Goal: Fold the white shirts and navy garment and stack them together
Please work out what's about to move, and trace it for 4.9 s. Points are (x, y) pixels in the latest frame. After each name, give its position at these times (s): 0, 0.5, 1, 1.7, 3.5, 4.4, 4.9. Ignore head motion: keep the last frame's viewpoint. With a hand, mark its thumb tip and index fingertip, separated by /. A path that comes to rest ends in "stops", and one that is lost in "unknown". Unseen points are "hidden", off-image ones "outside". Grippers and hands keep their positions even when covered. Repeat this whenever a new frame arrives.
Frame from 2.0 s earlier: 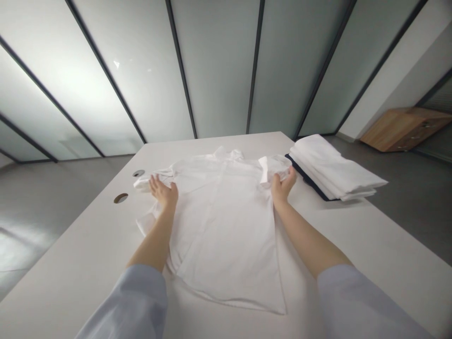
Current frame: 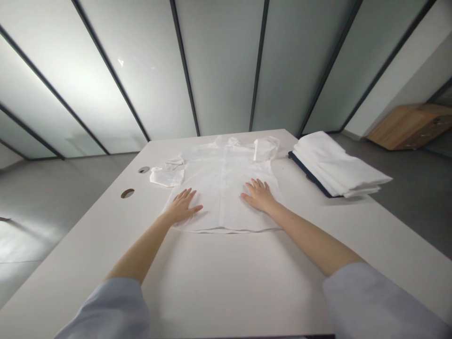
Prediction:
white button-up shirt: (223, 183) (224, 186) (226, 193) (227, 215) stops
left hand: (201, 207)/(196, 191) (211, 198)/(201, 185) (211, 195)/(204, 185) (214, 192)/(207, 182) (211, 177)/(215, 187) (192, 205)/(194, 205) (185, 214)/(189, 209)
right hand: (241, 195)/(245, 185) (242, 202)/(246, 191) (248, 196)/(253, 186) (244, 191)/(248, 182) (253, 190)/(250, 186) (254, 187)/(250, 186) (260, 185)/(257, 177)

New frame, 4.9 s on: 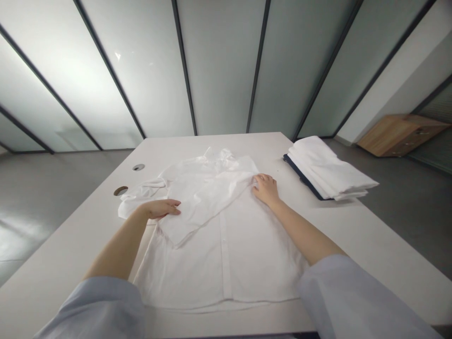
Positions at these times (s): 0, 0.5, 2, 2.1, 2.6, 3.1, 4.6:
left hand: (180, 214)/(184, 209) (172, 201)/(179, 191) (202, 194)/(201, 186) (201, 193)/(201, 187) (205, 191)/(202, 182) (209, 201)/(204, 184) (208, 200)/(204, 189)
right hand: (256, 186)/(253, 178) (260, 182)/(253, 177) (241, 170)/(245, 164) (242, 169)/(247, 164) (241, 179)/(244, 172) (238, 193)/(241, 184) (240, 195)/(241, 186)

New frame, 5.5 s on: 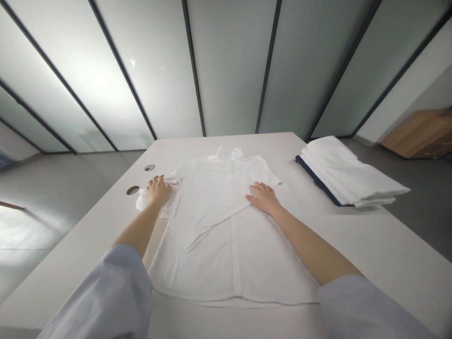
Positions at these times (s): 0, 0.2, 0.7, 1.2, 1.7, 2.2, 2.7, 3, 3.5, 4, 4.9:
left hand: (168, 186)/(164, 177) (158, 191)/(154, 187) (175, 190)/(179, 186) (148, 188)/(148, 186) (215, 178)/(222, 158) (215, 195)/(216, 192) (213, 188)/(213, 187) (209, 183)/(211, 182) (204, 190)/(210, 184) (195, 190)/(201, 184) (191, 181)/(188, 179)
right hand: (248, 196)/(249, 187) (248, 196)/(249, 188) (248, 196)/(249, 188) (248, 196)/(249, 187) (256, 189)/(253, 186) (250, 191)/(251, 192) (240, 185)/(237, 182) (289, 156)/(279, 157) (289, 216)/(285, 212) (283, 211)/(281, 210) (276, 201)/(275, 200)

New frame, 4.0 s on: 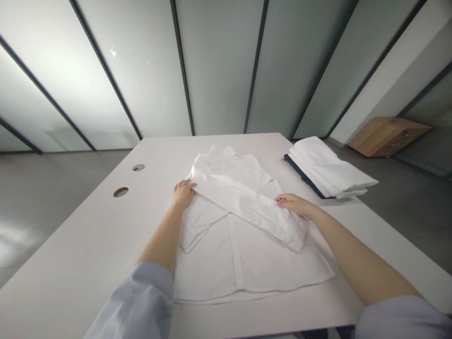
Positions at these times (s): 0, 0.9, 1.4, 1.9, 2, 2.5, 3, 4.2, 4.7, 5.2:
white button-up shirt: (230, 215) (229, 217) (228, 219) (226, 218) (226, 218) (229, 218) (229, 219) (231, 242) (232, 248) (229, 249)
left hand: (190, 190)/(195, 184) (185, 181)/(182, 179) (192, 163)/(189, 167) (186, 164)/(183, 167) (186, 165)/(182, 167) (196, 185)/(190, 178) (196, 187)/(189, 179) (208, 182)/(203, 177) (209, 184)/(205, 179) (210, 178)/(211, 181)
right hand: (277, 206)/(274, 205) (269, 197)/(268, 196) (264, 189)/(261, 190) (264, 189)/(261, 191) (264, 189)/(261, 191) (258, 192)/(256, 184) (256, 195)/(257, 185) (248, 182)/(248, 178) (248, 182)/(248, 183) (242, 177)/(240, 179)

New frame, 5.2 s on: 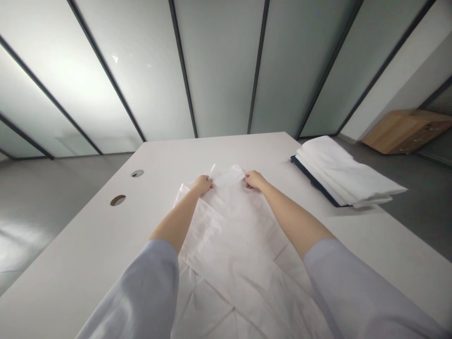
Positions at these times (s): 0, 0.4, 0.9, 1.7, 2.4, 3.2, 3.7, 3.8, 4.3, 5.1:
white button-up shirt: (232, 260) (232, 255) (232, 257) (232, 259) (233, 232) (231, 191) stops
left hand: (211, 182)/(212, 186) (207, 176)/(209, 178) (205, 183)/(198, 182) (214, 200)/(205, 188) (221, 188)/(210, 179) (224, 197)/(214, 186) (214, 197)/(210, 188) (211, 199)/(206, 189) (209, 202)/(205, 191) (207, 201)/(204, 193)
right hand: (246, 181)/(243, 183) (247, 174)/(244, 178) (246, 180)/(249, 179) (245, 183)/(251, 175) (239, 204)/(241, 191) (239, 181)/(242, 173) (251, 203)/(252, 192) (251, 203)/(251, 192) (252, 203)/(252, 193) (254, 204)/(253, 195)

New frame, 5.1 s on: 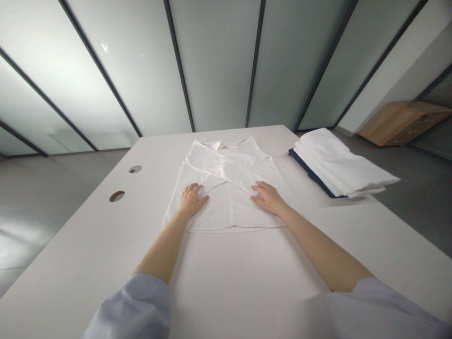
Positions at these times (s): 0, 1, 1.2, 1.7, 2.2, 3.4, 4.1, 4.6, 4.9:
white button-up shirt: (228, 183) (229, 179) (228, 177) (227, 177) (227, 177) (227, 193) (225, 210) (222, 194) (225, 194)
left hand: (205, 196)/(202, 187) (220, 204)/(218, 194) (224, 208)/(221, 193) (232, 222)/(232, 208) (221, 211)/(225, 209) (154, 194)/(154, 196) (173, 197)/(174, 202) (166, 173)/(165, 178) (176, 180)/(176, 183)
right hand: (252, 197)/(251, 188) (242, 204)/(240, 195) (242, 204)/(240, 196) (240, 210)/(240, 207) (246, 209)/(239, 207) (306, 188)/(298, 189) (271, 189)/(267, 187) (270, 163)/(268, 161) (260, 165)/(259, 165)

